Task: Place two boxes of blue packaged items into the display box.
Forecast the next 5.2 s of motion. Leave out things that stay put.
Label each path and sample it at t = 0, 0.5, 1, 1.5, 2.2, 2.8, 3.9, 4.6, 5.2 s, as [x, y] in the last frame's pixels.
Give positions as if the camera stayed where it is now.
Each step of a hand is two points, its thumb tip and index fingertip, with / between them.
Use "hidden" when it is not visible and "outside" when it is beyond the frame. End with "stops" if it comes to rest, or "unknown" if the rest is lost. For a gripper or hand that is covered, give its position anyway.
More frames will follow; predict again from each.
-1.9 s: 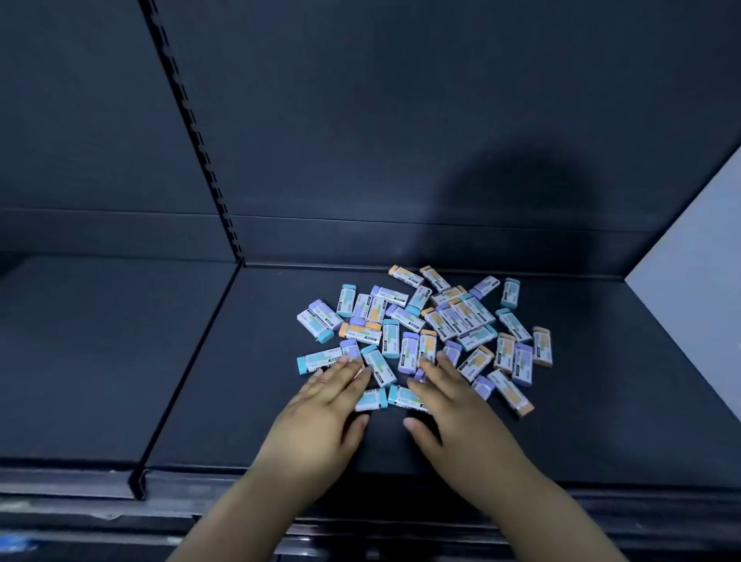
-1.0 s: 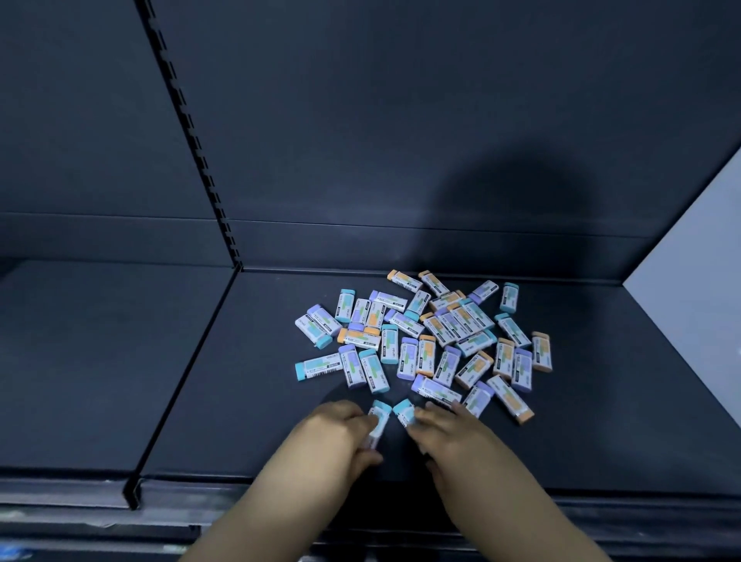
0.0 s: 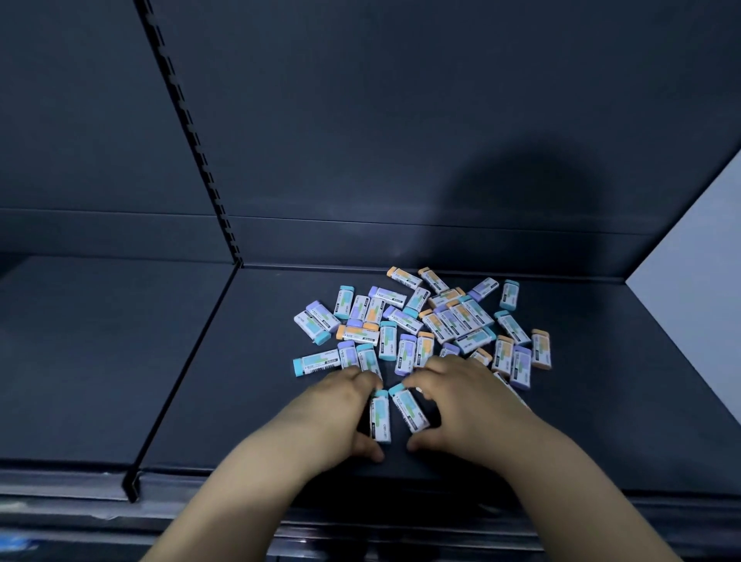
blue eraser in white sleeve: [380, 416] [377, 415] [355, 397] [330, 378] [173, 365] outside outside outside outside
blue eraser in white sleeve: [409, 408] [403, 415] [383, 398] [353, 369] [193, 364] outside outside outside outside
left hand: [385, 447]/[387, 375] [386, 444]/[388, 376] [371, 416]/[373, 346] [344, 413]/[348, 335] [182, 413]/[180, 337] outside outside outside outside
right hand: [394, 437]/[389, 364] [391, 444]/[386, 366] [366, 428]/[373, 358] [339, 401]/[343, 326] [182, 398]/[191, 325] outside outside outside outside

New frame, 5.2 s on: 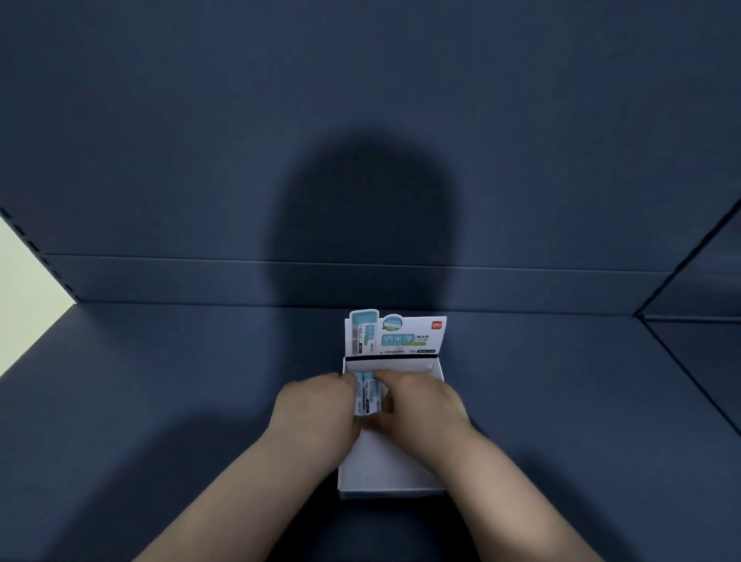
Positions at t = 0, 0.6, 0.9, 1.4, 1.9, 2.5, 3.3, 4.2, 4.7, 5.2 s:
blue eraser in white sleeve: [373, 393] [372, 396] [370, 391] [369, 387] [362, 391] [356, 386] [370, 388] [370, 388] [370, 388] hidden
left hand: [359, 395]/[355, 374] [349, 393]/[347, 370] [349, 394]/[347, 373] [346, 395]/[343, 373] [345, 402]/[333, 384] [338, 403]/[332, 382] [343, 385]/[331, 382] [655, 506]/[646, 419] outside outside
right hand: [359, 406]/[360, 376] [353, 401]/[353, 365] [353, 398]/[354, 366] [374, 402]/[377, 384] [339, 403]/[344, 370] [338, 397]/[346, 359] [413, 366]/[415, 341] [657, 505]/[655, 433] outside outside

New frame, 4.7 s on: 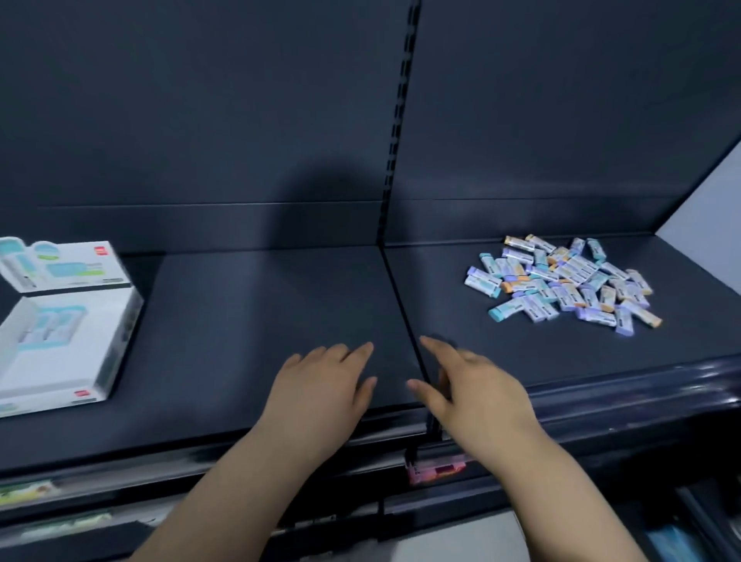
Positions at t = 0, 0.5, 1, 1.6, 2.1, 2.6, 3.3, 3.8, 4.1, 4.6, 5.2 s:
blue eraser in white sleeve: [507, 309] [507, 309] [507, 309] [510, 314] [514, 314] [519, 307] [530, 294] [526, 290] [528, 304] [513, 309] [517, 306]
left hand: [381, 364]/[380, 317] [457, 337]/[458, 304] [518, 302]/[502, 282] [514, 301]/[495, 285] [524, 333]/[497, 286] [530, 313]/[502, 290] [532, 294]/[515, 284] [523, 292]/[518, 281] [520, 307]/[523, 296] [525, 329]/[501, 289] [529, 324]/[514, 290]
right hand: [404, 372]/[416, 320] [475, 335]/[484, 300] [564, 303]/[557, 279] [545, 308]/[539, 299] [551, 309]/[538, 282] [547, 316]/[525, 281] [547, 304]/[527, 291] [546, 296]/[530, 288] [548, 297]/[528, 288] [544, 314]/[527, 280] [544, 318]/[530, 283]

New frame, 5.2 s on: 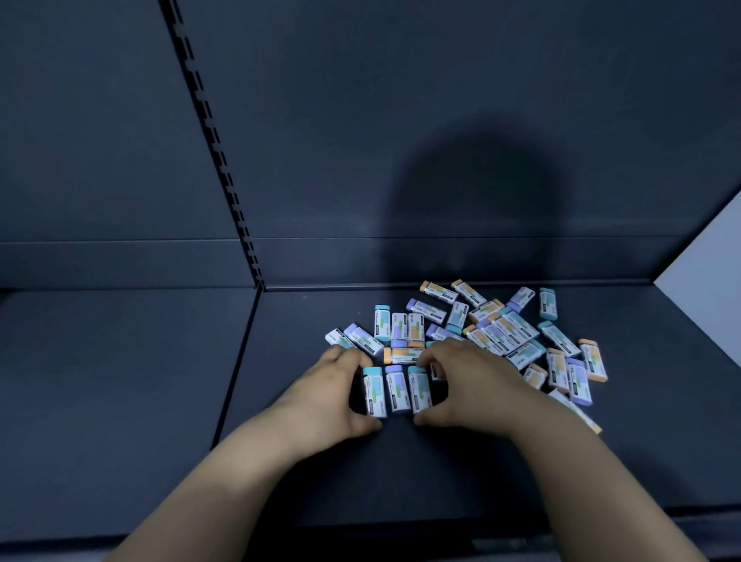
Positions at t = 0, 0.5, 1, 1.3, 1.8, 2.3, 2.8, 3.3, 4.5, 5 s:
blue eraser in white sleeve: [375, 392] [318, 386] [173, 399] [120, 407] [61, 423] outside outside outside outside outside
blue eraser in white sleeve: [419, 390] [346, 389] [211, 399] [168, 405] [99, 415] outside outside outside outside outside
left hand: [385, 419]/[381, 366] [320, 411]/[331, 356] [177, 436]/[192, 368] [137, 445]/[139, 378] [78, 456]/[82, 377] outside outside outside outside outside
right hand: [406, 414]/[409, 356] [331, 421]/[342, 355] [186, 431]/[208, 360] [144, 437]/[164, 369] [70, 449]/[93, 374] outside outside outside outside outside

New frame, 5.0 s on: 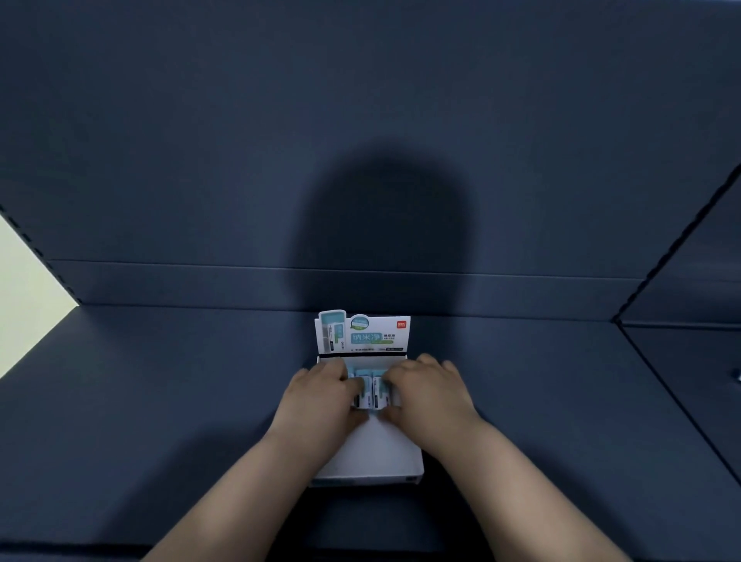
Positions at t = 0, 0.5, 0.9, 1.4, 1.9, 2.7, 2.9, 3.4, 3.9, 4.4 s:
left hand: [374, 399]/[370, 365] [367, 422]/[347, 416] [364, 383]/[360, 362] [370, 388]/[370, 368] [369, 390]/[367, 360] [338, 393]/[336, 390] [320, 369]/[325, 345] [318, 376]/[329, 347] [474, 452]/[468, 422] [685, 463]/[659, 405]
right hand: [377, 398]/[381, 373] [375, 392]/[377, 367] [377, 389]/[372, 361] [384, 387]/[374, 370] [385, 384]/[374, 372] [381, 376]/[375, 356] [394, 376]/[388, 351] [425, 393]/[424, 356] [487, 436]/[488, 388] [699, 484]/[674, 424]

